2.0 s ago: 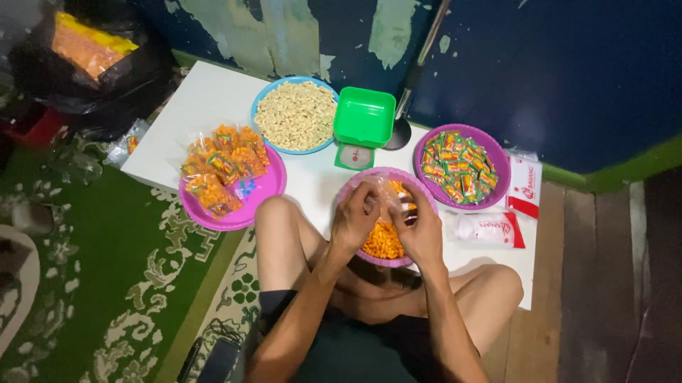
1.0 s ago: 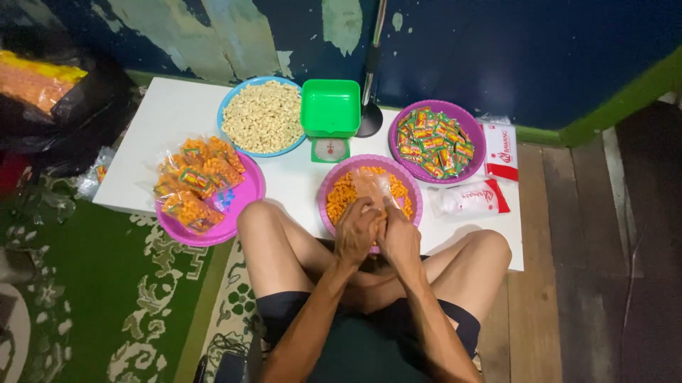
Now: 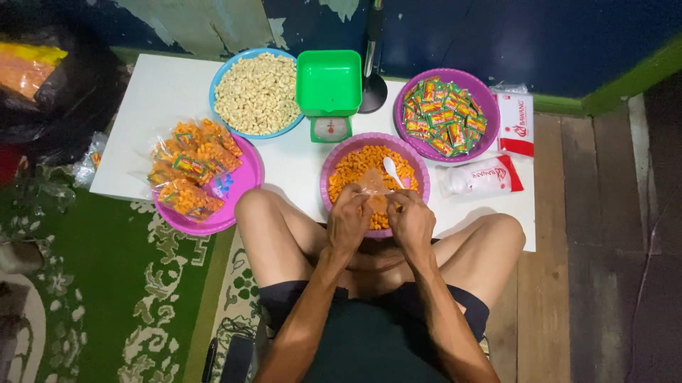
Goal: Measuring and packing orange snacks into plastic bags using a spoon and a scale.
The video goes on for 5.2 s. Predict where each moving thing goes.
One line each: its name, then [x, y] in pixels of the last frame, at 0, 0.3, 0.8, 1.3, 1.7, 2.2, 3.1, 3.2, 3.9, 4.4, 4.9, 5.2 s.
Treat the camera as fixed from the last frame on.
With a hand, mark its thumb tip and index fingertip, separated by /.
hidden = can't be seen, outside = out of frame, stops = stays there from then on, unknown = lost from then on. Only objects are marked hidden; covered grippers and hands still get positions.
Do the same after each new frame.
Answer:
small clear plastic bag: [374, 189] [376, 206] [376, 217] [375, 219] [368, 219] [339, 202] [328, 197] [327, 198] [322, 201] [327, 201] [325, 197] [332, 193]
white plastic spoon: [393, 172] [393, 172] [393, 172] [393, 172] [393, 172] [384, 171] [391, 177] [395, 168] [376, 179] [382, 191] [380, 200] [381, 205]
left hand: [365, 203]/[368, 199] [373, 207]/[363, 208] [365, 213]/[372, 212] [361, 217]/[371, 206] [353, 219]/[357, 210] [329, 213]/[331, 194] [318, 208]/[318, 195] [318, 208]/[318, 196] [313, 212]/[312, 200] [320, 215]/[319, 198] [317, 209]/[318, 195] [319, 196]/[323, 184]
right hand: [392, 206]/[388, 199] [392, 214]/[379, 202] [392, 217]/[382, 212] [392, 222]/[386, 212] [384, 222]/[374, 214] [392, 192]/[396, 190] [397, 191]/[402, 186] [399, 184]/[409, 175] [392, 197]/[387, 182] [387, 210]/[387, 197] [390, 218]/[385, 205] [385, 213]/[381, 205]

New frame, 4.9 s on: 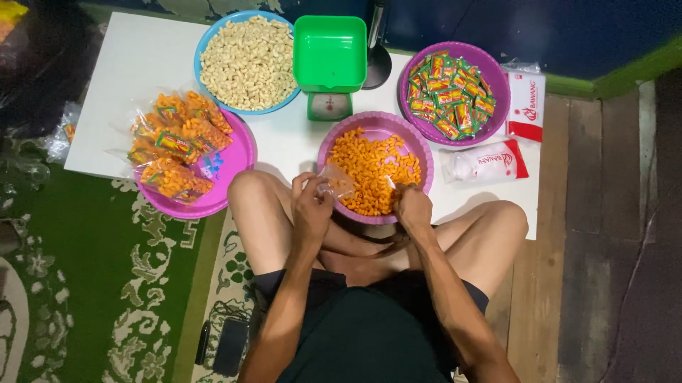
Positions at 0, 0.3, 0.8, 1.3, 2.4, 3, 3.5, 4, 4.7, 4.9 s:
small clear plastic bag: [336, 183] [343, 179] [375, 167] [374, 167] [331, 178] [329, 178] [325, 179] [338, 181] [350, 180] [362, 174]
white plastic spoon: [391, 184] [392, 189] [407, 176] [393, 164] [408, 143] [372, 138] [351, 144] [409, 157] [398, 180] [402, 177]
left hand: [327, 196]/[328, 181] [329, 181]/[334, 169] [368, 168]/[372, 152] [374, 171]/[371, 149] [324, 194]/[322, 164] [323, 195]/[322, 165] [318, 196]/[315, 166] [332, 198]/[329, 167] [344, 193]/[342, 165] [355, 185]/[353, 159]
right hand: [400, 203]/[396, 188] [395, 197]/[391, 188] [419, 195]/[415, 184] [409, 187]/[401, 170] [405, 155]/[415, 142] [380, 142]/[370, 137] [364, 146]/[356, 145] [419, 170]/[422, 156] [407, 192]/[403, 185] [416, 192]/[411, 185]

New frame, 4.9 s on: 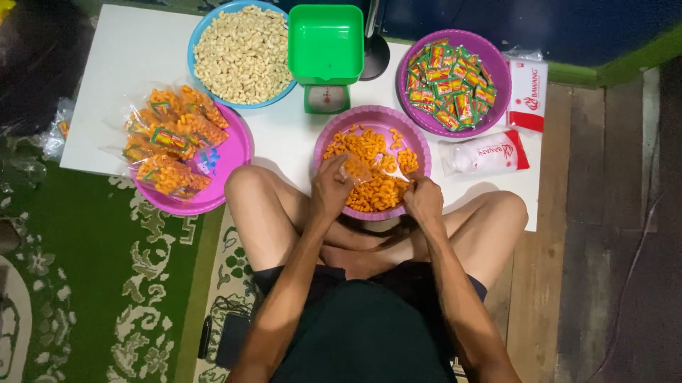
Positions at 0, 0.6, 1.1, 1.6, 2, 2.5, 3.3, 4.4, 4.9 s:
small clear plastic bag: [357, 170] [368, 168] [334, 173] [327, 180] [347, 173] [356, 168] [355, 171] [331, 176] [332, 177]
white plastic spoon: [397, 172] [381, 164] [406, 153] [383, 162] [398, 166] [381, 166] [385, 153] [379, 197] [367, 197]
left hand: [349, 182]/[347, 155] [368, 172]/[361, 147] [330, 189]/[325, 160] [323, 195]/[318, 166] [339, 179]/[337, 157] [352, 177]/[348, 154] [351, 181]/[346, 155] [324, 188]/[319, 161] [324, 189]/[319, 162]
right hand: [411, 187]/[407, 179] [402, 185]/[391, 169] [414, 169]/[416, 158] [389, 175]/[387, 164] [412, 179]/[404, 168] [400, 179]/[390, 166] [407, 174]/[400, 163] [402, 205]/[396, 197] [386, 211]/[385, 199]

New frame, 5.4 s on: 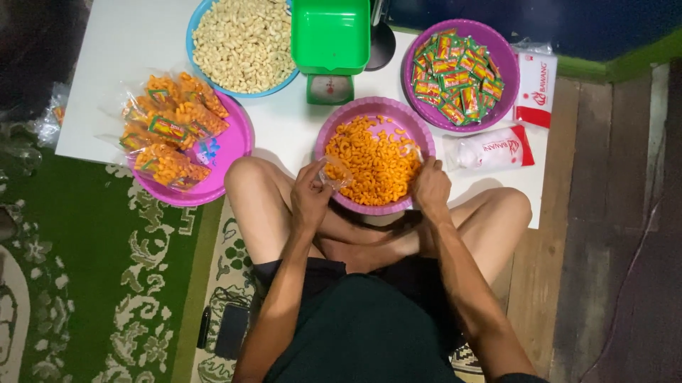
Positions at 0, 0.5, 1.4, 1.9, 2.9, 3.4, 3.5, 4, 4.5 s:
small clear plastic bag: [335, 173] [343, 173] [371, 164] [372, 164] [371, 163] [350, 162] [337, 164] [329, 167] [332, 169]
white plastic spoon: [418, 156] [402, 168] [390, 161] [391, 159] [386, 158] [418, 146] [419, 142] [394, 126] [386, 126]
left hand: [330, 188]/[327, 160] [340, 186]/[337, 160] [368, 173]/[366, 145] [369, 172]/[367, 144] [367, 173]/[366, 144] [345, 175]/[341, 145] [331, 177]/[329, 149] [325, 181]/[322, 153] [325, 183]/[322, 154]
right hand: [426, 172]/[428, 165] [410, 183]/[408, 174] [409, 181]/[402, 172] [409, 181]/[402, 171] [409, 178]/[404, 171] [426, 161]/[431, 156] [423, 164]/[429, 150] [396, 139]/[401, 128] [385, 135]/[386, 124]

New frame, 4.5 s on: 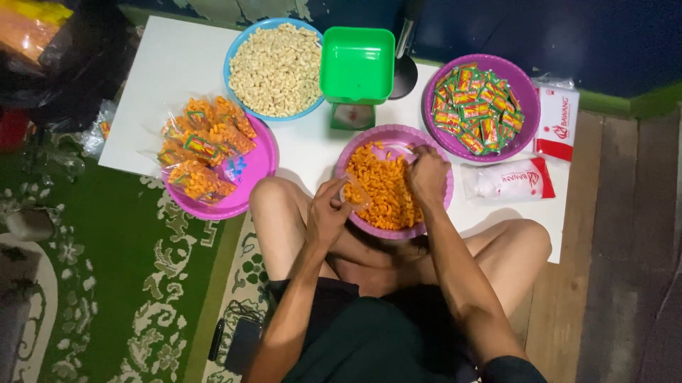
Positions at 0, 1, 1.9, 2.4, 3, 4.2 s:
small clear plastic bag: [355, 195] [361, 203] [395, 194] [396, 193] [370, 196] [367, 198]
white plastic spoon: [409, 155] [413, 189] [415, 188] [408, 186] [443, 172] [422, 197]
left hand: [348, 208]/[347, 180] [356, 216]/[355, 190] [390, 204]/[389, 176] [393, 202]/[392, 176] [358, 202]/[363, 180] [363, 208]/[366, 180]
right hand: [408, 164]/[409, 153] [416, 197]/[415, 192] [440, 208]/[431, 196] [432, 205]/[423, 194] [450, 195]/[452, 183] [427, 223]/[431, 208]

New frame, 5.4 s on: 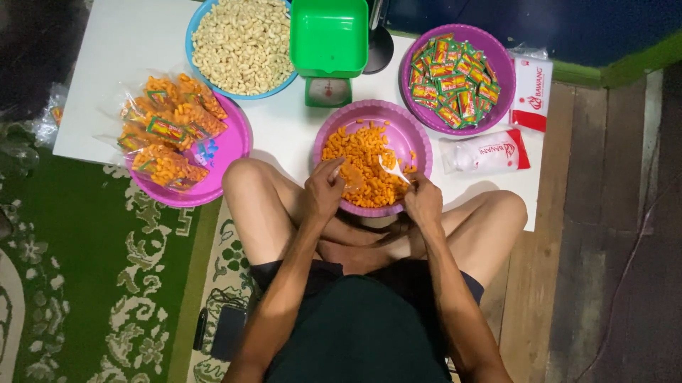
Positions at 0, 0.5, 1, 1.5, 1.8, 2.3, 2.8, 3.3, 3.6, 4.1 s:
small clear plastic bag: [351, 177] [362, 171] [363, 173] [340, 175] [334, 181] [334, 180] [328, 180] [334, 182] [340, 183] [361, 177]
white plastic spoon: [395, 169] [387, 166] [376, 169] [406, 139] [390, 137] [393, 125] [377, 143] [391, 150] [394, 165] [398, 168]
left hand: [339, 179]/[345, 159] [349, 174]/[352, 153] [352, 176]/[356, 152] [332, 183]/[333, 158] [322, 192]/[325, 167] [322, 190]/[325, 166] [320, 194]/[322, 169] [324, 195]/[327, 170] [332, 196]/[334, 170] [352, 184]/[352, 160]
right hand: [413, 188]/[407, 181] [410, 192]/[401, 177] [397, 190]/[389, 177] [418, 155]/[420, 149] [392, 147]/[396, 139] [397, 143]/[404, 125] [384, 152]/[381, 142] [398, 159]/[397, 151] [402, 176]/[397, 167] [417, 187]/[410, 174]

